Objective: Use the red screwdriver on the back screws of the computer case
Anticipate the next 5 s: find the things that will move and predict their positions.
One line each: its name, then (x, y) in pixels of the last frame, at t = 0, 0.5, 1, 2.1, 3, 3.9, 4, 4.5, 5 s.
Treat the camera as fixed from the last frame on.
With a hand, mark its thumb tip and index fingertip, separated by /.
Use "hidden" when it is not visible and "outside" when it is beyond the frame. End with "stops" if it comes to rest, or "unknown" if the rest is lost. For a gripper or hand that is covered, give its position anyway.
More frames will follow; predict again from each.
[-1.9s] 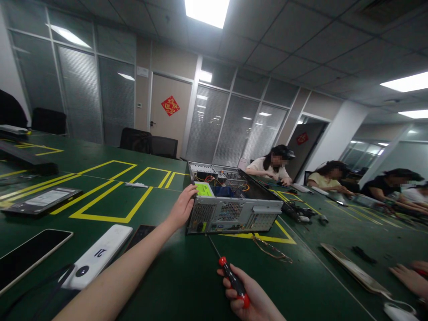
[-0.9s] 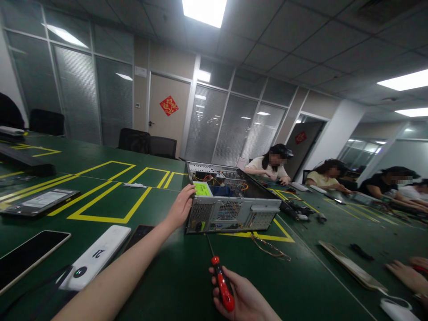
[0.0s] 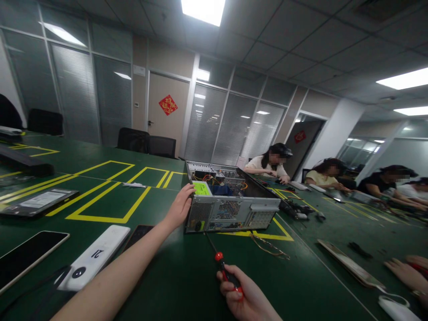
red and black screwdriver: (225, 269) (225, 269) (224, 269) (225, 270) (235, 248) (232, 251) (231, 250) (226, 253) (230, 249)
right hand: (225, 262)/(223, 271) (227, 262)/(223, 270) (227, 262)/(218, 266) (228, 261)/(217, 266) (238, 242)/(227, 245) (233, 242)/(224, 244) (230, 241)/(223, 245) (227, 243)/(217, 249) (231, 239)/(225, 252)

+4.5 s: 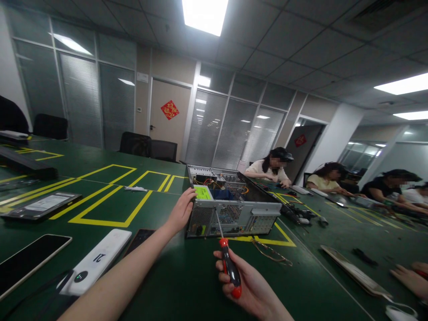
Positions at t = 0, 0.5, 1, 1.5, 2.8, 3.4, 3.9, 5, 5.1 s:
red and black screwdriver: (227, 258) (231, 254) (231, 251) (233, 249) (220, 255) (228, 254) (221, 256) (196, 284) (197, 285)
right hand: (228, 248)/(218, 253) (232, 244)/(227, 257) (240, 251)/(223, 244) (241, 247)/(228, 254) (236, 283)/(216, 246) (233, 259)/(222, 254) (229, 273)/(216, 246) (202, 291)/(193, 290) (201, 290)/(193, 290)

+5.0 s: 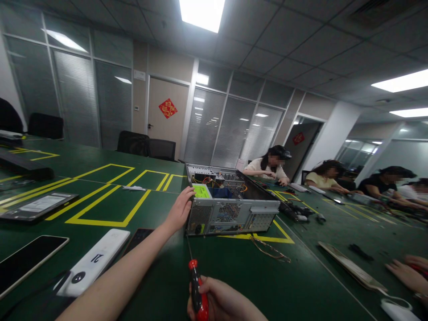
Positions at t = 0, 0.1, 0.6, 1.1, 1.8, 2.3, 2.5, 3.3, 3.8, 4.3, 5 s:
red and black screwdriver: (196, 283) (196, 283) (198, 281) (197, 282) (191, 280) (197, 277) (189, 282) (186, 280) (198, 278) (188, 280) (194, 280)
right hand: (202, 289)/(192, 289) (201, 289)/(193, 288) (202, 289)/(194, 289) (201, 290)/(193, 287) (200, 310)/(183, 281) (194, 289)/(188, 287) (197, 305)/(183, 285) (197, 300)/(183, 280) (199, 273)/(194, 279) (197, 308)/(185, 273) (198, 284)/(188, 280)

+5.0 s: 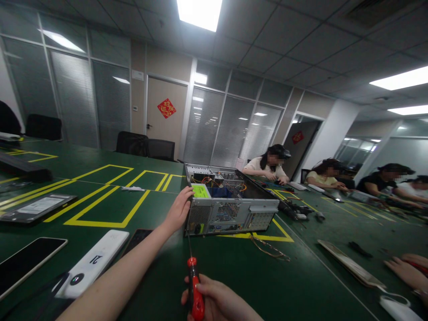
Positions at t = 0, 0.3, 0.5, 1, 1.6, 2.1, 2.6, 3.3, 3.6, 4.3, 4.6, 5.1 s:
red and black screwdriver: (194, 280) (194, 280) (194, 280) (194, 281) (194, 283) (208, 269) (212, 268) (210, 269) (209, 270) (205, 277) (203, 277) (198, 284)
right hand: (197, 284)/(188, 280) (198, 286)/(187, 282) (198, 285)/(188, 281) (198, 286)/(187, 282) (201, 296)/(187, 287) (205, 276)/(201, 276) (211, 278)/(205, 274) (209, 282)/(203, 279) (210, 280)/(203, 280) (210, 295)/(199, 293) (208, 298)/(197, 295) (186, 305)/(191, 301)

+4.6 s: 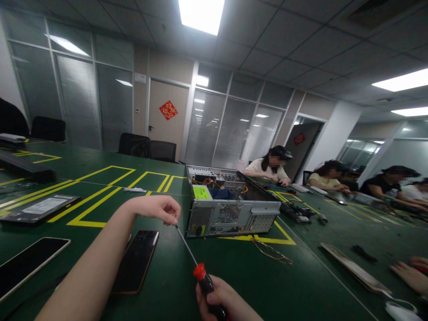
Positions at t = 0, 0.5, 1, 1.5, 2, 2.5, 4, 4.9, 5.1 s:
red and black screwdriver: (204, 280) (199, 287) (209, 281) (205, 286) (212, 279) (214, 279) (204, 282) stops
left hand: (176, 227)/(171, 226) (182, 193)/(176, 200) (124, 288)/(133, 277) (128, 292)/(133, 291) (194, 223)/(193, 222) (203, 212)/(202, 212) (191, 192)/(189, 196) (192, 200)/(199, 197) (192, 200)/(199, 197)
right hand: (209, 301)/(198, 298) (187, 309)/(192, 304) (196, 298)/(199, 300) (192, 307)/(195, 305) (196, 295)/(202, 296) (207, 285)/(207, 295) (195, 272)/(199, 297) (200, 270)/(199, 290) (200, 269)/(199, 290)

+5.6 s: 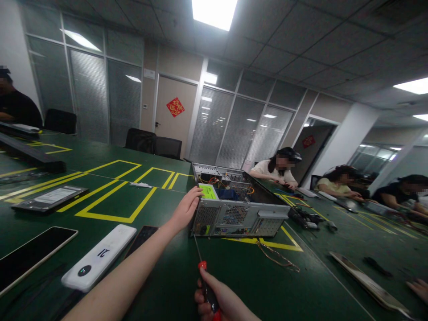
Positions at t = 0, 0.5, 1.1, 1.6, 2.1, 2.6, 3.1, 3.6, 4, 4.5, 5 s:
right hand: (201, 267)/(200, 287) (206, 265)/(194, 277) (198, 274)/(194, 292) (201, 270)/(197, 288) (199, 274)/(195, 292) (200, 270)/(196, 286) (205, 266)/(202, 281) (201, 269)/(198, 283) (204, 264)/(201, 282) (207, 263)/(200, 281) (207, 264)/(198, 277)

